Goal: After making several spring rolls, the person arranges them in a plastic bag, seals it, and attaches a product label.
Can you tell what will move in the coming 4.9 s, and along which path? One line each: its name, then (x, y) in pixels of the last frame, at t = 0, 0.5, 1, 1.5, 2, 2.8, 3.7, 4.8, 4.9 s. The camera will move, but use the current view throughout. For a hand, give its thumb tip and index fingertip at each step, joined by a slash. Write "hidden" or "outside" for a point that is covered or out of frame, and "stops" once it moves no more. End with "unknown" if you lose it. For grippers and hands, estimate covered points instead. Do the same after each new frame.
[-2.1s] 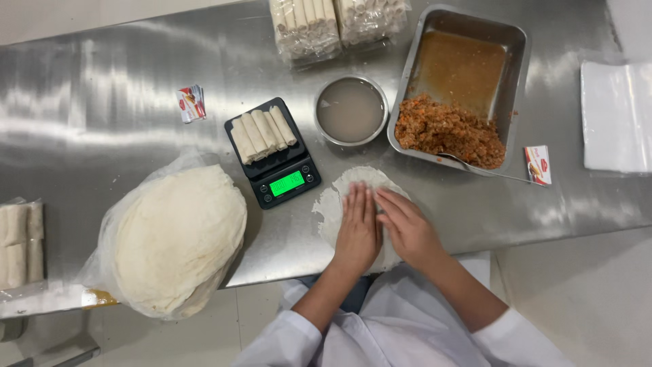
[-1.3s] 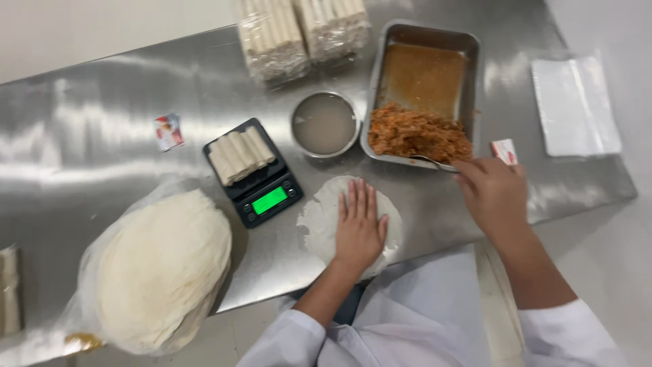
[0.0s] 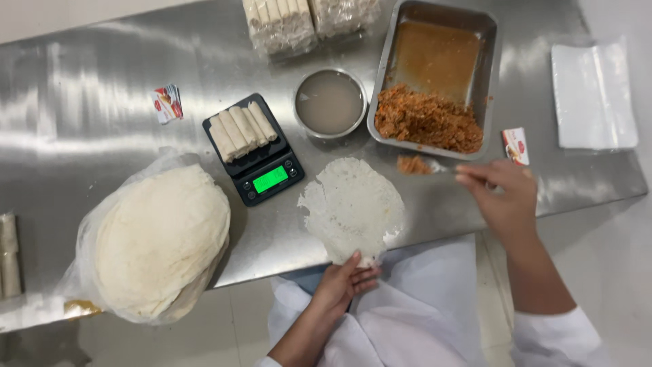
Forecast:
thin spring roll wrapper: (352, 211) (352, 207) (353, 209) (350, 209) (350, 205) (344, 192) (361, 197) (347, 187) (347, 187)
metal fork: (456, 171) (387, 234) (451, 151) (456, 163) (466, 156) (466, 161) stops
left hand: (359, 253)/(365, 263) (362, 246)/(365, 246) (366, 249)/(375, 253) (356, 252)/(367, 248) (356, 236)/(365, 237) (334, 219)/(332, 206) (341, 232)/(354, 222) (340, 214)/(344, 210) (340, 216)/(342, 210)
right hand: (458, 176)/(461, 167) (394, 241)/(392, 237) (456, 149)/(455, 150) (463, 172)/(466, 168) (487, 164)/(472, 166) (360, 216)/(350, 215) (389, 225)/(386, 216) (359, 210)/(354, 208) (353, 218)/(348, 210)

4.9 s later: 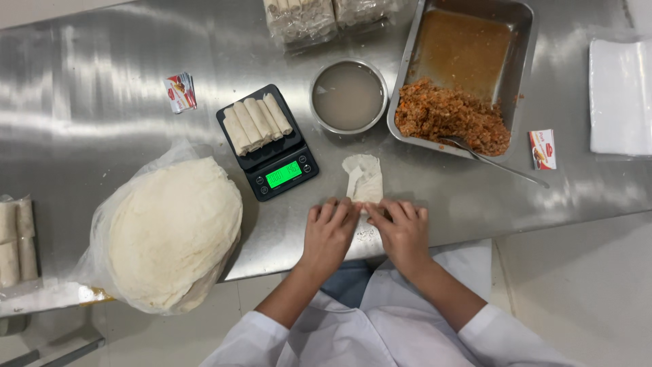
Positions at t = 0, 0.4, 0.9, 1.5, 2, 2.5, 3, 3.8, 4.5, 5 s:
thin spring roll wrapper: (365, 187) (363, 202) (365, 203) (362, 205) (363, 208) (361, 203) (363, 200) (359, 195) (349, 200) (363, 201)
left hand: (356, 215)/(358, 209) (357, 224)/(356, 223) (362, 227)/(366, 216) (362, 221)/(364, 216) (362, 221)/(364, 218) (363, 216)/(361, 218) (361, 222)/(363, 216) (353, 207)/(357, 197) (357, 214)/(359, 203) (355, 214)/(361, 204)
right hand: (369, 217)/(365, 209) (379, 226)/(369, 220) (383, 187)/(382, 191) (388, 143)/(363, 126) (366, 202)/(342, 197) (389, 210)/(364, 197) (378, 225)/(368, 220) (371, 199)/(360, 197) (339, 191)/(343, 190) (350, 187)/(350, 191)

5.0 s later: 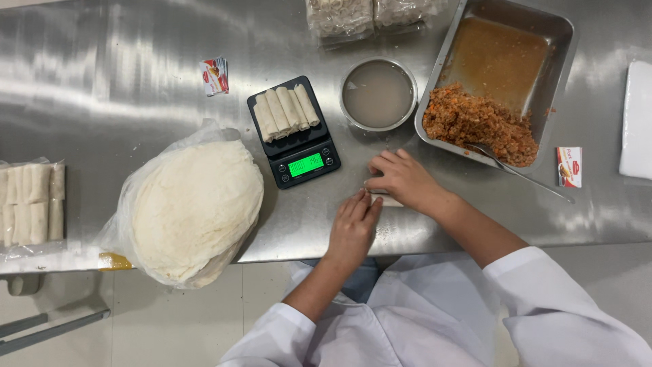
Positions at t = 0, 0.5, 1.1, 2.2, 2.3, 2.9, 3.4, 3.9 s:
thin spring roll wrapper: hidden hidden hidden (195, 199) (251, 194) (386, 210) (390, 209) (401, 219)
small bunch of round wrappers: hidden hidden hidden (193, 203) (249, 197) (386, 213) (390, 214) (400, 224)
left hand: (373, 211)/(381, 201) (372, 190)/(374, 186) (377, 200)/(375, 196) (237, 206)/(233, 202) (279, 227)/(268, 209) (376, 256)/(358, 236) (361, 242)/(351, 227) (361, 232)/(357, 226)
right hand: (372, 184)/(371, 188) (397, 192)/(390, 189) (395, 199)/(386, 192) (296, 155)/(301, 157) (335, 185)/(317, 184) (385, 246)/(383, 245) (367, 238)/(366, 225) (365, 228)/(374, 225)

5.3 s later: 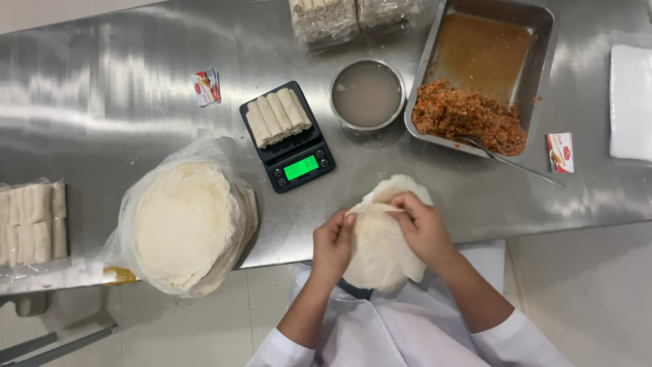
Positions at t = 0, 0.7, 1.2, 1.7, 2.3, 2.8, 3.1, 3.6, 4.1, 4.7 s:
thin spring roll wrapper: (390, 222) (401, 216) (386, 206) (390, 211) (415, 231) (367, 222) (384, 188) (393, 193) (399, 200) (398, 208)
small bunch of round wrappers: (383, 243) (393, 236) (370, 242) (393, 237) (330, 237) (194, 229) stops
left hand: (349, 213)/(359, 209) (360, 230)/(376, 218) (338, 221)/(344, 206) (361, 246)/(365, 201) (299, 226)/(307, 219) (289, 226)/(278, 207) (349, 222)/(352, 207) (355, 209)/(353, 208) (370, 224)/(364, 227) (386, 247)/(383, 235)
right hand: (393, 209)/(392, 210) (408, 204)/(418, 185) (418, 215)/(409, 200) (400, 215)/(394, 215) (445, 196)/(439, 193) (388, 201)/(377, 199) (419, 197)/(419, 190) (390, 237)/(384, 229) (382, 242)/(375, 223) (418, 229)/(416, 217)

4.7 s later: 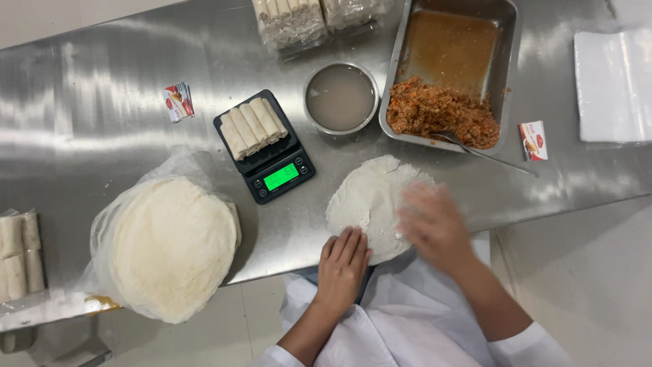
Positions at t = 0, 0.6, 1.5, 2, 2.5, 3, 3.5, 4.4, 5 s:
metal fork: (486, 155) (486, 122) (490, 147) (427, 211) (420, 218) (422, 185) (478, 172) (497, 157) (494, 151)
left hand: (371, 248)/(366, 236) (377, 257)/(375, 244) (377, 250)/(375, 245) (378, 251)/(376, 245) (374, 246)/(373, 243) (380, 245)/(374, 244) (368, 248)/(373, 247) (369, 235)/(378, 230) (372, 244)/(369, 217)
right hand: (400, 228)/(397, 216) (533, 145)/(498, 128) (490, 148)/(485, 144) (439, 218)/(437, 209) (432, 221)/(429, 216) (434, 191)/(427, 185) (506, 186)/(492, 180) (533, 192)/(507, 167) (521, 163)/(506, 157)

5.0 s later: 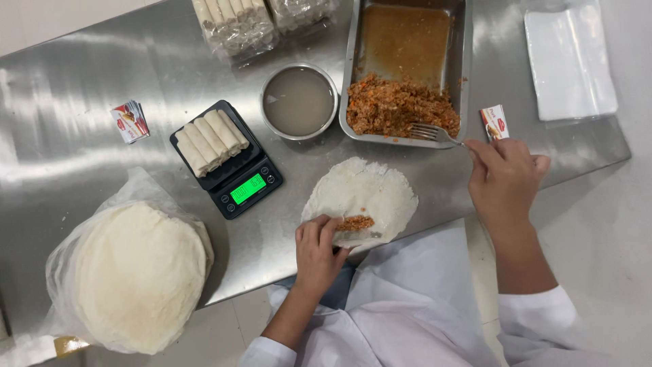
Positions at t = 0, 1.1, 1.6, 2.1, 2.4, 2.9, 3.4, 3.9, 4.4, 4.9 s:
thin spring roll wrapper: (361, 204) (362, 199) (359, 191) (360, 195) (361, 196) (360, 196) (368, 195) (369, 197) (354, 194) (351, 193)
left hand: (347, 245)/(340, 220) (342, 241)/(346, 233) (356, 221)/(351, 211) (364, 230)/(354, 221) (348, 230)/(346, 214) (315, 230)/(313, 220) (340, 231)/(347, 221) (346, 223)/(368, 219) (337, 226)/(347, 227) (339, 223)/(341, 203)
right hand: (481, 151)/(466, 146) (484, 165)/(470, 162) (362, 220)/(359, 214) (368, 228)/(362, 222) (369, 224)/(367, 221) (354, 223)/(344, 216) (353, 229)/(342, 224) (402, 218)/(399, 210) (364, 218)/(357, 214) (365, 219)/(351, 211)

